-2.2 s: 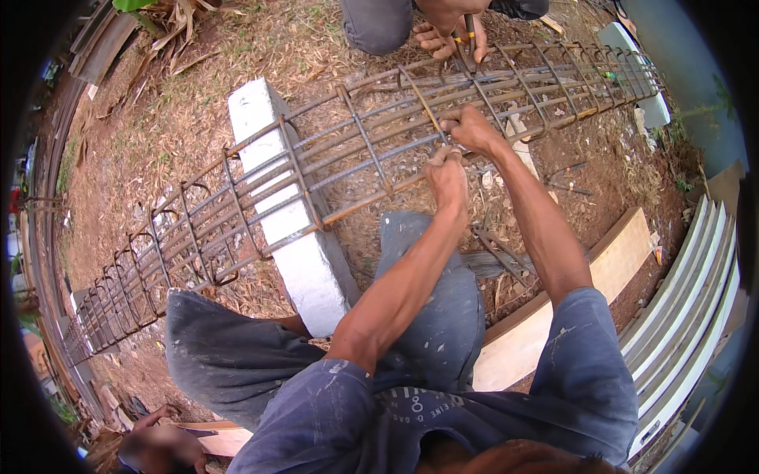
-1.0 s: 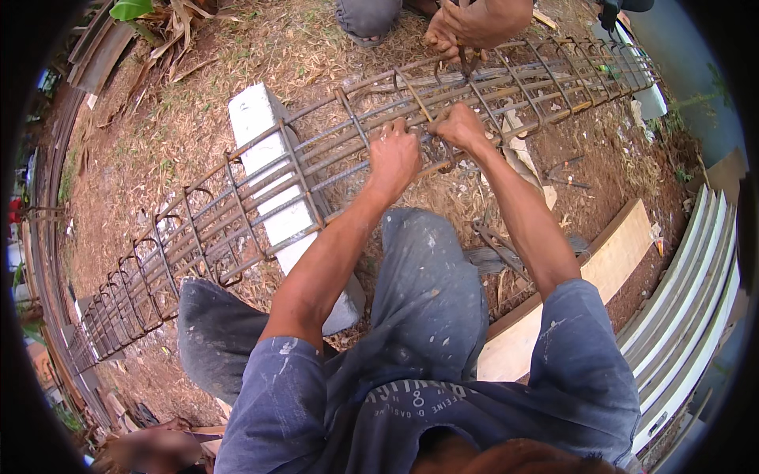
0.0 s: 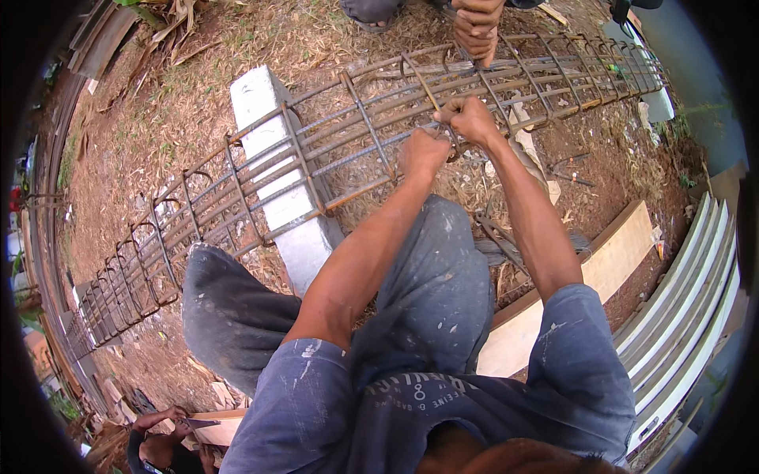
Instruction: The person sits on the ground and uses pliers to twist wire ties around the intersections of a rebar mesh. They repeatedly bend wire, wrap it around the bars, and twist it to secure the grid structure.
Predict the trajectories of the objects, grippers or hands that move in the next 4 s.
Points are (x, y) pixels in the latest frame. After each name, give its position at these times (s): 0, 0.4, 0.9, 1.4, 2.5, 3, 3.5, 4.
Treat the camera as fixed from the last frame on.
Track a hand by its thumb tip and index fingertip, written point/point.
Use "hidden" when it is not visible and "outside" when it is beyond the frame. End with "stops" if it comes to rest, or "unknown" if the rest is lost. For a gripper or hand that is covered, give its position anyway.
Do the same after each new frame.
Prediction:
thin tie wire: (448, 134) (437, 127) (442, 127) (447, 128) (450, 121) (470, 125) (441, 118) hidden
left hand: (444, 141)/(436, 142) (431, 123)/(425, 133) (436, 131)/(418, 132) (441, 129)/(429, 127) (436, 133)/(431, 129) (442, 132)/(434, 131) (432, 132)/(431, 122) (419, 139)/(427, 75)
right hand: (432, 116)/(439, 119) (434, 111)/(432, 112) (438, 119)/(433, 114) (451, 133)/(445, 111) (457, 113)/(465, 117) (461, 116)/(458, 122) (457, 128)/(463, 126) (465, 104)/(470, 115)

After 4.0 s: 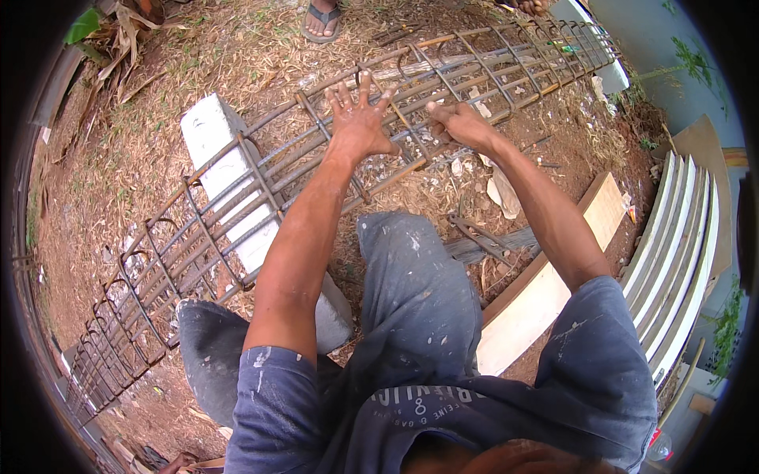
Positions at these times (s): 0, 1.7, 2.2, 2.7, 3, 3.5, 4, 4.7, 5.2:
rusty steel pliers: (477, 237) (477, 237) (477, 237) (477, 237) (468, 233) (517, 166) (256, 225) (273, 251) (266, 199)
left hand: (388, 152)/(390, 85) (368, 150)/(376, 96) (375, 143)/(382, 92) (383, 139)/(385, 90) (385, 136)/(389, 91) (395, 138)/(392, 89) (403, 111)/(394, 80) (417, 101)/(402, 78) (419, 96)/(406, 73)
right hand: (432, 110)/(437, 121) (471, 98)/(492, 87) (473, 94)/(494, 83) (480, 211)/(484, 194) (488, 241)/(480, 223) (555, 221)/(538, 186) (396, 157)/(383, 134) (335, 173)/(342, 150) (342, 139)/(341, 122)

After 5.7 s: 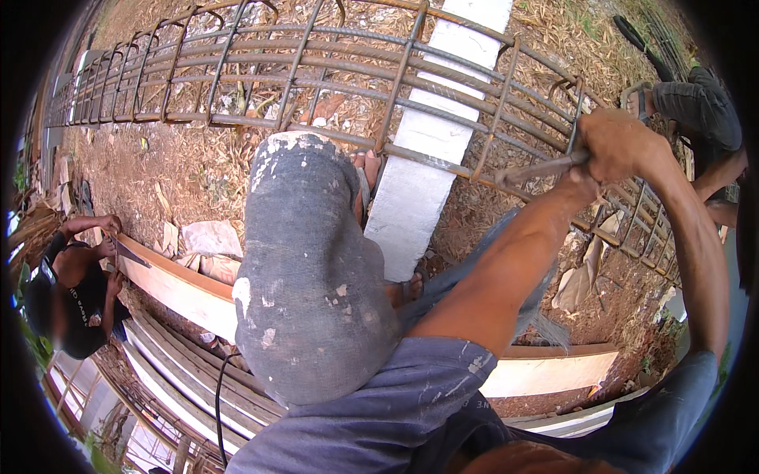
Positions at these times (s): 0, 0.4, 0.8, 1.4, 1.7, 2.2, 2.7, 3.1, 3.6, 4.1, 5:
rusty steel pliers: (543, 168) (551, 154) (633, 318) (498, 123) (341, 151) (327, 60) (307, 130) (319, 125) (338, 120) (465, 19) (636, 227)
left hand: (614, 173)/(614, 143) (605, 179)/(611, 158) (593, 176)/(616, 157) (603, 184)/(620, 160) unknown
right hand: (589, 185)/(595, 171) (591, 169)/(603, 161) (588, 339)/(589, 332) (534, 197)/(543, 169) (413, 151)/(409, 134) (403, 110)/(417, 102) (398, 125)/(416, 118) (402, 126)/(427, 118) (438, 111)/(450, 108) (551, 123)/(558, 116) (647, 264)/(636, 221)

